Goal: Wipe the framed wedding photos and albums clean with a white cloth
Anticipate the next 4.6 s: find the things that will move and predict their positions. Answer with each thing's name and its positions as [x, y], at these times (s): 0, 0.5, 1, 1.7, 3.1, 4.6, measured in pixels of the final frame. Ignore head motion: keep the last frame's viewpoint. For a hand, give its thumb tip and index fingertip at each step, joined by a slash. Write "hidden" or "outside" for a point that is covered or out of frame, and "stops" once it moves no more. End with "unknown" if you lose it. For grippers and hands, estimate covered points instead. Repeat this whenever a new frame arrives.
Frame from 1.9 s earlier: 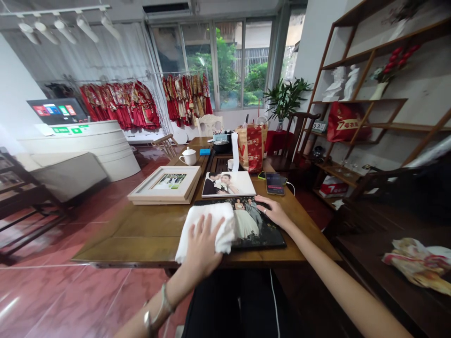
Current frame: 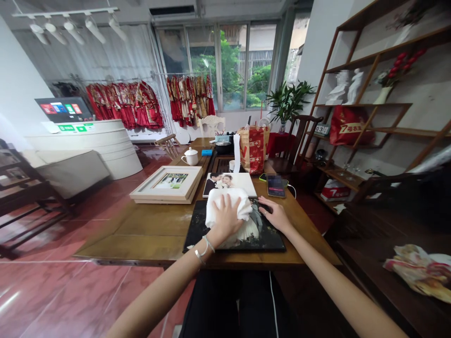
white cloth: [228, 207] [239, 243] [244, 216] [232, 218] [228, 222] [203, 218]
left hand: [240, 219]/[239, 198] [258, 271]/[257, 233] [262, 231]/[256, 206] [251, 231]/[244, 206] [239, 237]/[241, 211] [211, 233]/[219, 210]

